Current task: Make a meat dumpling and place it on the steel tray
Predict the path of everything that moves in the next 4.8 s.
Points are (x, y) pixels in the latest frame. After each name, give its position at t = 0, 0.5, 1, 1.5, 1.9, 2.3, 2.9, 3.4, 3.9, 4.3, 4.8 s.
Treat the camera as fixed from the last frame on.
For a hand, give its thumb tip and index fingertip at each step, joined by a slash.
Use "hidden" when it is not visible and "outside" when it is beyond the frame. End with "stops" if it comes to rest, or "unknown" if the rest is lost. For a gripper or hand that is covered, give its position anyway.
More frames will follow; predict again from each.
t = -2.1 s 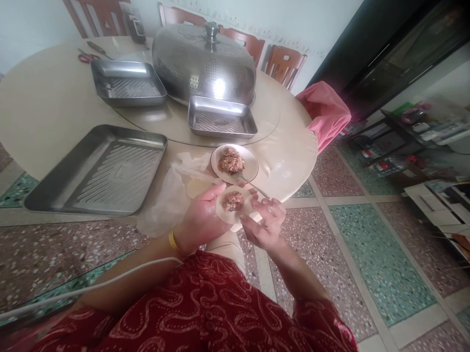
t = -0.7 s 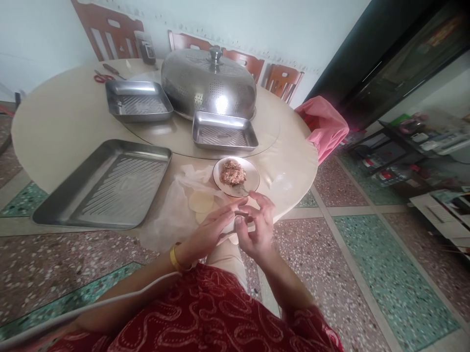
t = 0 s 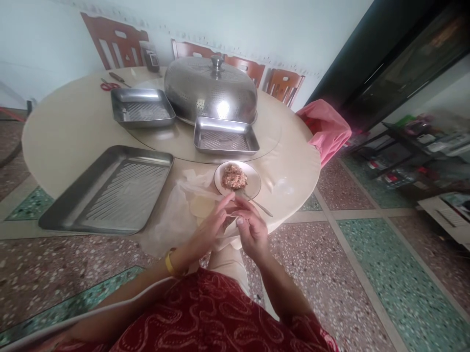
meat dumpling in pale wrapper: (233, 224) (225, 226) (218, 226) (219, 224) (219, 225) (218, 225) (210, 230) (210, 228) (210, 226) stops
left hand: (229, 212)/(234, 194) (222, 219)/(221, 222) (217, 216)/(216, 221) (214, 219)/(213, 224) (214, 224)/(216, 227) (211, 222)/(215, 220) (204, 223)/(204, 227) (203, 226)/(210, 228) (200, 228)/(200, 235) (204, 225)/(206, 227) (203, 223)/(206, 223)
right hand: (239, 219)/(230, 217) (233, 217)/(228, 216) (220, 227)/(220, 219) (219, 228)/(218, 226) (219, 229)/(219, 216) (221, 227)/(222, 222) (212, 231)/(208, 230) (212, 228)/(208, 219) (214, 224)/(209, 220) (214, 224)/(207, 220) (213, 224)/(205, 219)

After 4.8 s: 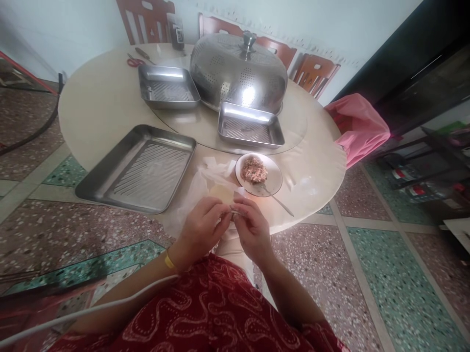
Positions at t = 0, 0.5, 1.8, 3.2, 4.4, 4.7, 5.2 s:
meat dumpling in pale wrapper: (233, 214) (230, 215) (242, 213) (242, 214) (250, 218) stops
left hand: (228, 213)/(230, 214) (224, 218)/(221, 211) (243, 212)/(241, 212) (245, 211)/(243, 208) (254, 218)/(250, 215) (254, 215)/(249, 215) (253, 218)/(254, 215)
right hand: (237, 215)/(230, 209) (240, 209)/(234, 203) (249, 205)/(247, 207) (248, 213)/(244, 208) (260, 212)/(254, 213) (260, 218)/(255, 214) (258, 218)/(255, 212)

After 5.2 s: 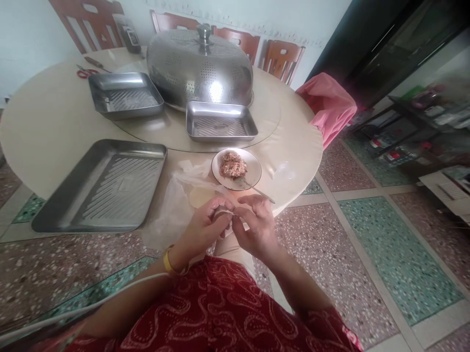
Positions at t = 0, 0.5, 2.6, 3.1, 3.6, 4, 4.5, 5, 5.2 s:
meat dumpling in pale wrapper: (228, 217) (229, 217) hidden (257, 237) (258, 239) (257, 238) (255, 237) (251, 235) (250, 236)
right hand: (235, 214)/(230, 209) (238, 215)/(234, 216) (277, 203)/(246, 206) (270, 203)/(245, 200) (271, 204)/(246, 203) (271, 208)/(248, 201) (276, 211)/(252, 201) (272, 208)/(251, 199) (272, 209)/(251, 199)

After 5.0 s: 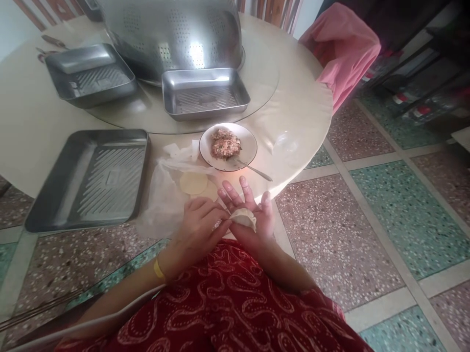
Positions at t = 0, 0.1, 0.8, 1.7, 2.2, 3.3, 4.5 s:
left hand: (228, 220)/(227, 224) (229, 221)/(226, 223) (231, 217)/(231, 219) (233, 219)/(238, 220) (238, 221)/(239, 222) (247, 228)/(245, 233) (229, 216)/(225, 221)
right hand: (267, 188)/(241, 180) (267, 188)/(242, 180) (261, 188)/(233, 180) (255, 190)/(228, 185) (251, 192)/(222, 187) (257, 191)/(230, 188) (263, 187)/(238, 178)

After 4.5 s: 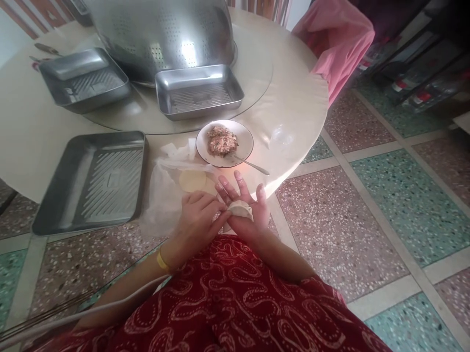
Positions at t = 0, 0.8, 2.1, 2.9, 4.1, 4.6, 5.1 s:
left hand: (228, 210)/(224, 215) (225, 211)/(222, 215) (230, 209)/(230, 210) (226, 208)/(225, 211) (227, 206)/(224, 212) (229, 205)/(228, 210) (230, 206)/(234, 208)

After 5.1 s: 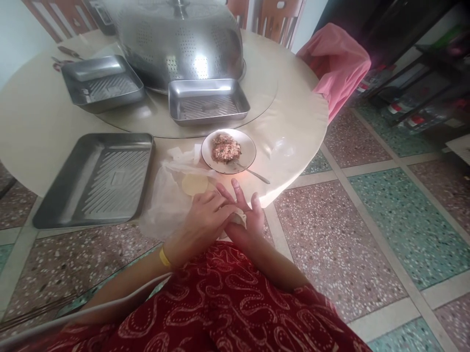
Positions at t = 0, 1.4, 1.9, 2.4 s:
meat dumpling in pale wrapper: (238, 218) (137, 151) (145, 150) (132, 149)
left hand: (232, 212)/(234, 214) (135, 148)/(141, 146) (142, 152)/(150, 151) (106, 138)/(115, 132)
right hand: (255, 190)/(233, 181) (244, 179)/(224, 172) (246, 177)/(227, 171) (249, 183)/(230, 175)

